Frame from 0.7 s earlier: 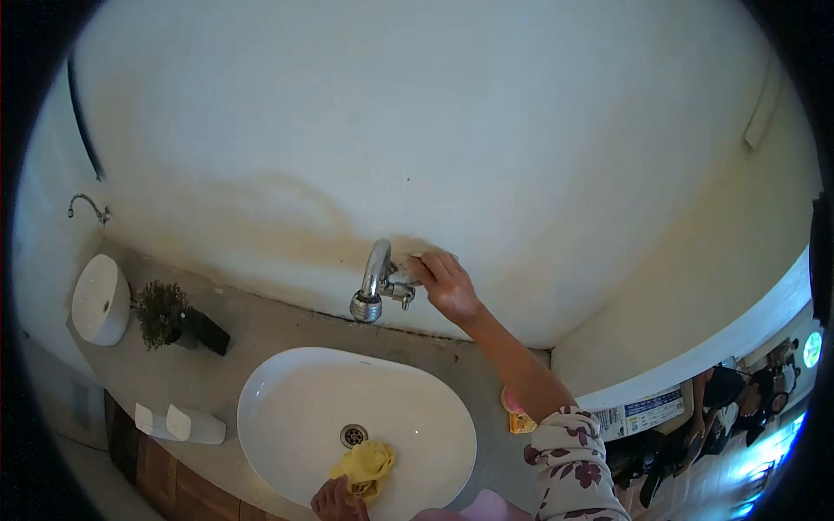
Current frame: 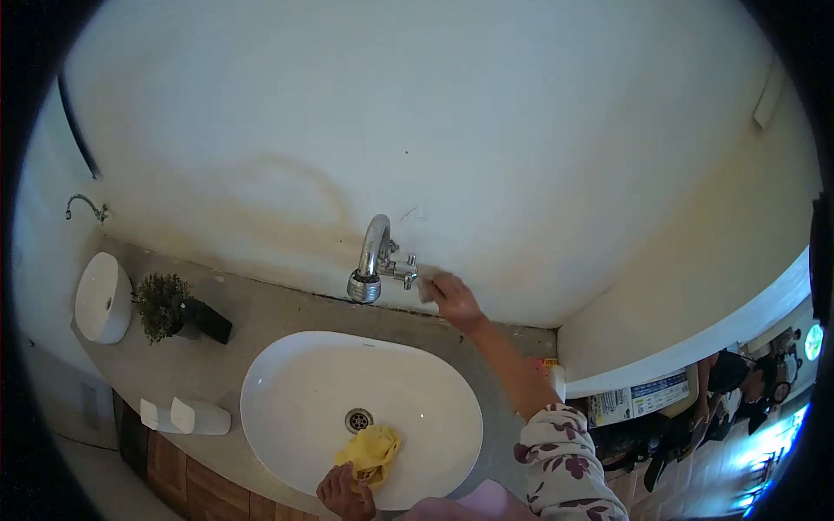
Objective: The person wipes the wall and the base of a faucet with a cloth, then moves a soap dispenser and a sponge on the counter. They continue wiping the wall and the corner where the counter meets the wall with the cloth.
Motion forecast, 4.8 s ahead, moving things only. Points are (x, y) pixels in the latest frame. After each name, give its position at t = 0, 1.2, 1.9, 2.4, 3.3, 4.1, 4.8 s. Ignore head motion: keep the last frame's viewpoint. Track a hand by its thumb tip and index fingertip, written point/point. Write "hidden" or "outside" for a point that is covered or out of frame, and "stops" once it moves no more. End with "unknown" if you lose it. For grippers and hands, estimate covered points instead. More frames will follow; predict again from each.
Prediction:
small beige wiping cloth: (426, 288) (446, 299) (531, 323) (520, 330) (484, 326) (542, 317) (497, 315)
left hand: (364, 480)/(346, 464) (366, 479)/(349, 464) (371, 479)/(354, 463) (373, 478)/(355, 459) (373, 477)/(355, 460) (369, 478)/(351, 461) (301, 456)/(266, 447)
right hand: (439, 293)/(427, 282) (456, 305)/(447, 295) (530, 321)/(539, 324) (521, 330)/(520, 327) (489, 329)/(494, 330) (538, 316)/(550, 317) (495, 314)/(511, 311)

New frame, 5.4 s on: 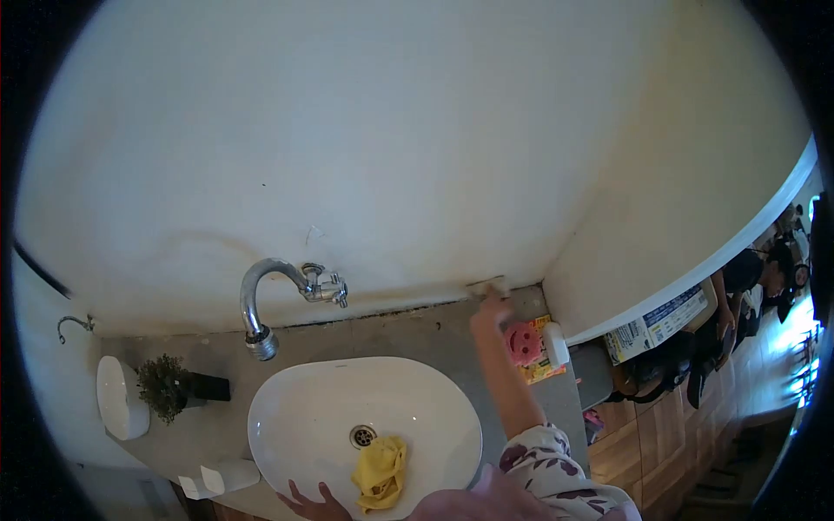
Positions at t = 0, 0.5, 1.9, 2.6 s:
small beige wiping cloth: (489, 287) (473, 278) (506, 289) (535, 287)
right hand: (486, 285)/(499, 282) (469, 279)/(487, 274) (511, 289)/(520, 285) (521, 297)/(528, 294)

